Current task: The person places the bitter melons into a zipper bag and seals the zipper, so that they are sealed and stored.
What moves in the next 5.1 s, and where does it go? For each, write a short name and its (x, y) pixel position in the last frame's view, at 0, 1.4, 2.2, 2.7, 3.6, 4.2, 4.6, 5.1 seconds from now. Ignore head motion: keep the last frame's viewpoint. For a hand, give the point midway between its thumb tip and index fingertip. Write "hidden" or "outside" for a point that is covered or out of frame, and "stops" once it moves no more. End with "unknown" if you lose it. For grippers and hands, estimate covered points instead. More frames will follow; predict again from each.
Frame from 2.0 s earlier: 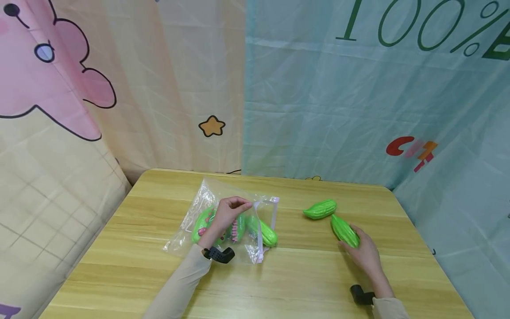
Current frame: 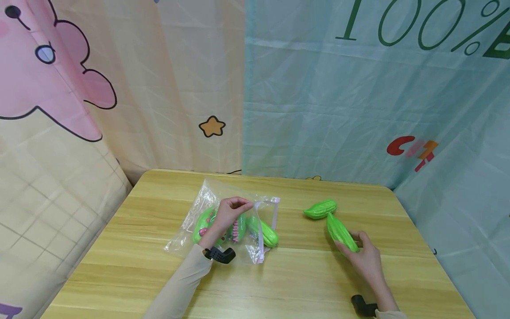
green bitter melon: (341, 233) (322, 232) (308, 234) (303, 235) (299, 238) (297, 237) (295, 238) (292, 238)
right hand: (343, 239) (326, 238) (313, 240) (309, 240) (309, 241) (308, 241) (306, 241) (303, 241)

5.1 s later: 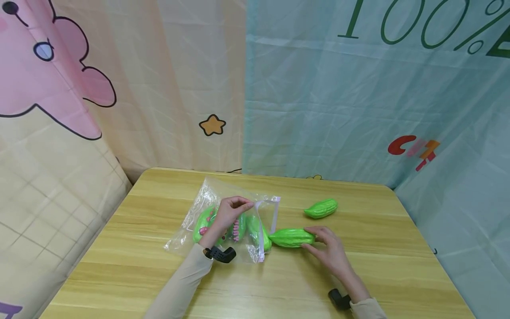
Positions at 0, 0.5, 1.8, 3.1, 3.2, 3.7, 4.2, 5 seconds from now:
green bitter melon: (292, 237) (291, 238) (283, 240) (280, 240) (280, 240) (277, 240) (272, 240) (267, 241)
green bitter melon: (259, 233) (257, 233) (253, 233) (252, 232) (251, 232) (249, 231) (246, 230) (241, 229)
right hand: (303, 240) (302, 239) (298, 243) (295, 242) (294, 242) (291, 242) (287, 243) (282, 244)

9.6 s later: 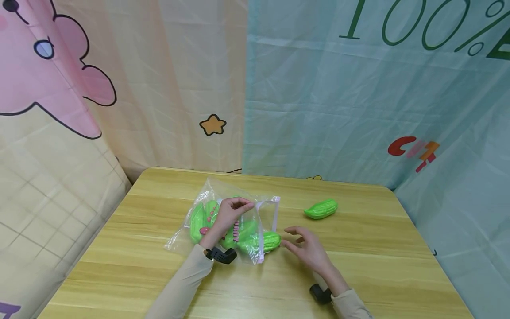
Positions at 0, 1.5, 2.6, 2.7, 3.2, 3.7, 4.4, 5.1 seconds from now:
green bitter melon: (322, 210) (321, 208) (321, 209) (321, 209) (319, 208) (318, 211) (316, 215) (312, 219)
right hand: (283, 239) (322, 203) (322, 206) (322, 206) (321, 207) (319, 211) (317, 216) (314, 222)

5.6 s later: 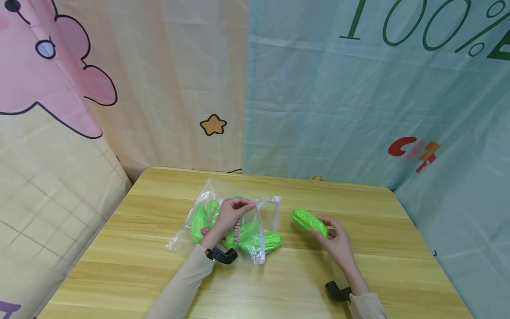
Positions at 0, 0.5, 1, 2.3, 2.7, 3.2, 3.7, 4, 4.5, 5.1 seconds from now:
green bitter melon: (309, 222) (307, 228) (309, 235) (303, 240) (302, 240) (300, 241) (297, 242) (295, 241) (293, 240) (290, 239)
right hand: (313, 226) (315, 233) (316, 237) (310, 239) (308, 240) (307, 242) (303, 243) (303, 242) (299, 241) (296, 240)

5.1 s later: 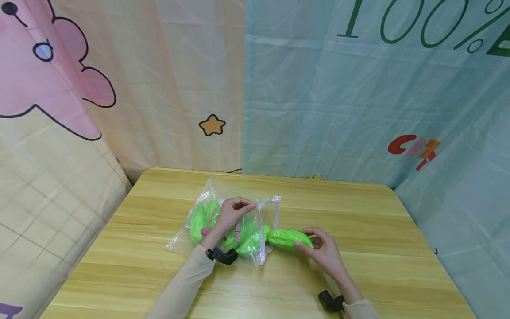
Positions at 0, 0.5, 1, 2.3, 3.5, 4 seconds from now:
green bitter melon: (253, 240) (251, 240) (250, 239) (251, 235) (254, 228) (254, 228)
green bitter melon: (289, 238) (287, 237) (285, 236) (279, 234) (274, 226) (272, 225)
right hand: (296, 240) (294, 238) (291, 236) (284, 241) (279, 241) (277, 239)

